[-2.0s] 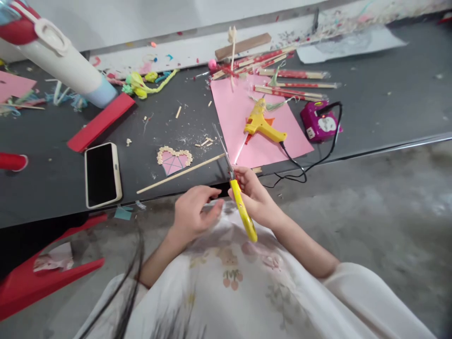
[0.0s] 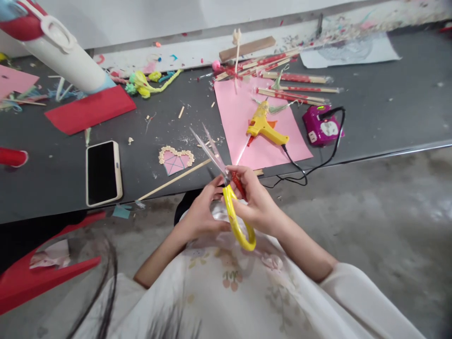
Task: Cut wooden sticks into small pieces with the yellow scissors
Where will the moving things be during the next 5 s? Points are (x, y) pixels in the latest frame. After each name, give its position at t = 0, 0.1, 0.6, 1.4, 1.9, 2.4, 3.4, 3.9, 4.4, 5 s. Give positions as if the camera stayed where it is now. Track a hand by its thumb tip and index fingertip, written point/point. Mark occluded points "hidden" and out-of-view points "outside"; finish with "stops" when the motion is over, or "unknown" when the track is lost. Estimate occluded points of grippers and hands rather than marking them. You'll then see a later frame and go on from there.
yellow and red handled scissors: (227, 186) (231, 184) (231, 191) (231, 195) (229, 190) (234, 178) (217, 189) (218, 190) (218, 187) (234, 190)
long thin wooden stick: (174, 180) (186, 179) (191, 190) (194, 193) (190, 191) (178, 166) (153, 181) (152, 182) (150, 184) (197, 183)
left hand: (238, 223)/(229, 184) (226, 211)/(224, 187) (206, 185)/(210, 180) (205, 190)/(214, 191) (205, 188)/(205, 176) (236, 216)/(227, 176) unknown
right hand: (222, 201)/(226, 171) (227, 200)/(232, 171) (227, 209)/(230, 178) (229, 215)/(229, 180) (226, 207)/(228, 180) (221, 190)/(230, 168) (209, 209)/(216, 172) (212, 209)/(216, 174) (216, 208)/(217, 173) (231, 207)/(234, 176)

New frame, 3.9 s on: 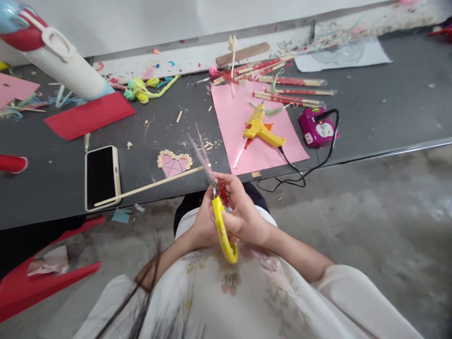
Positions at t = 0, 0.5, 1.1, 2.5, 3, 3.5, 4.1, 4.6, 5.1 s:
yellow and red handled scissors: (215, 193) (216, 190) (231, 192) (230, 198) (236, 184) (232, 190) (217, 204) (217, 203) (220, 196)
long thin wooden stick: (150, 186) (148, 188) (195, 186) (193, 196) (187, 176) (172, 176) (146, 199) (155, 197) (167, 193)
right hand: (210, 212)/(214, 177) (214, 210)/(215, 176) (229, 210)/(231, 178) (231, 216)/(228, 186) (225, 199)/(232, 175) (218, 206)/(227, 175) (209, 223)/(216, 185) (211, 225)/(215, 188) (219, 215)/(219, 183)

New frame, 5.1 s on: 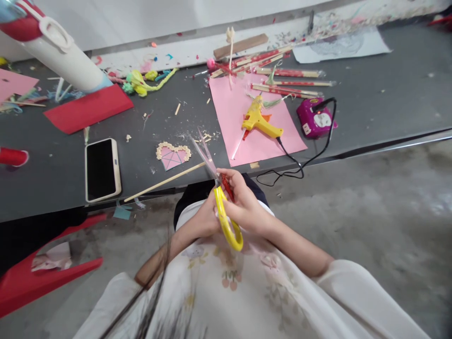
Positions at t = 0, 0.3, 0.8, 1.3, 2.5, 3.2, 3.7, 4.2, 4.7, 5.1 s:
yellow and red handled scissors: (218, 186) (229, 183) (229, 189) (229, 191) (233, 181) (215, 193) (214, 194) (219, 187) (233, 187) (233, 189)
long thin wooden stick: (165, 182) (191, 182) (192, 190) (193, 192) (180, 169) (159, 189) (155, 191) (167, 184) (197, 184) (196, 190)
left hand: (242, 223)/(236, 189) (211, 200)/(218, 190) (202, 186)/(211, 185) (205, 187)/(210, 196) (237, 219)/(236, 186) unknown
right hand: (217, 203)/(217, 172) (227, 200)/(231, 171) (228, 207)/(229, 175) (228, 212)/(227, 176) (223, 193)/(230, 166) (212, 211)/(214, 175) (212, 213)/(213, 177) (218, 203)/(220, 171) (232, 203)/(235, 173) (230, 209)/(232, 174)

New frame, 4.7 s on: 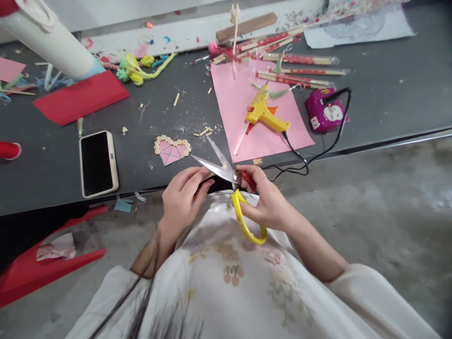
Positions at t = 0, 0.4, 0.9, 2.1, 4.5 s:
yellow and red handled scissors: (235, 185) (234, 187) (234, 187) (232, 184) (217, 182)
long thin wooden stick: (197, 181) (196, 187) (196, 187) (194, 184) (164, 177)
left hand: (208, 183)/(210, 173) (203, 185)/(213, 183) (203, 186)/(210, 192) (208, 185)/(211, 179) (246, 217)/(240, 187)
right hand: (233, 201)/(237, 169) (232, 207)/(234, 170) (230, 213)/(232, 171) (227, 202)/(232, 173) (215, 205)/(217, 167)

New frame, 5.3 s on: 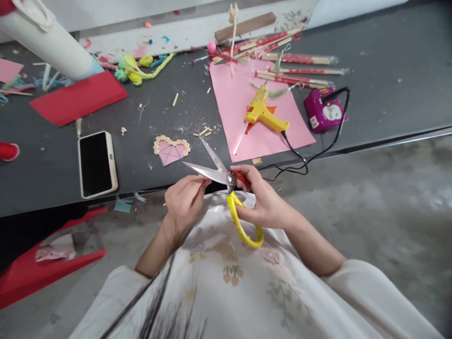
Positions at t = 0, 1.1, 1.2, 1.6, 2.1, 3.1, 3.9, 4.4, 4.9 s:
yellow and red handled scissors: (231, 186) (233, 187) (233, 185) (230, 182) (225, 181) (244, 141) (245, 141) (244, 141) (247, 144)
long thin wooden stick: (191, 187) (194, 189) (194, 186) (195, 181) (189, 176) hidden (208, 125) (206, 124) (204, 126)
left hand: (204, 184)/(210, 185) (207, 184)/(212, 184) (206, 182)/(211, 182) (203, 179)/(208, 175) (211, 199)/(211, 205) (230, 162)/(225, 187) (234, 160)/(227, 185) (232, 159)/(226, 183) (227, 156)/(227, 175)

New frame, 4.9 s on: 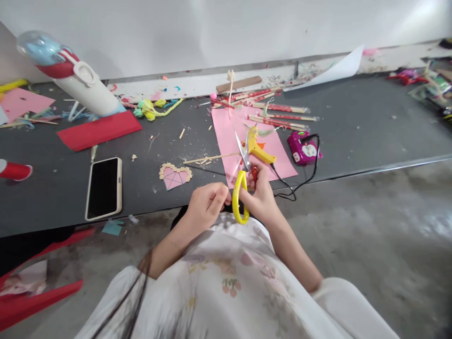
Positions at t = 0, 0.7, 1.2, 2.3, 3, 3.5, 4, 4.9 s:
yellow and red handled scissors: (243, 176) (247, 180) (248, 182) (287, 170) (285, 178) (252, 192) (241, 202) (242, 190)
long thin wooden stick: (207, 160) (204, 164) (205, 166) (241, 149) (241, 160) (215, 182) (202, 199) (199, 182)
left hand: (227, 187)/(226, 202) (225, 167)/(230, 158) (235, 167)/(235, 165) (194, 148)/(195, 149) (194, 139)/(199, 134) (228, 182)/(230, 178) (219, 194)/(227, 193) (231, 210)/(226, 213)

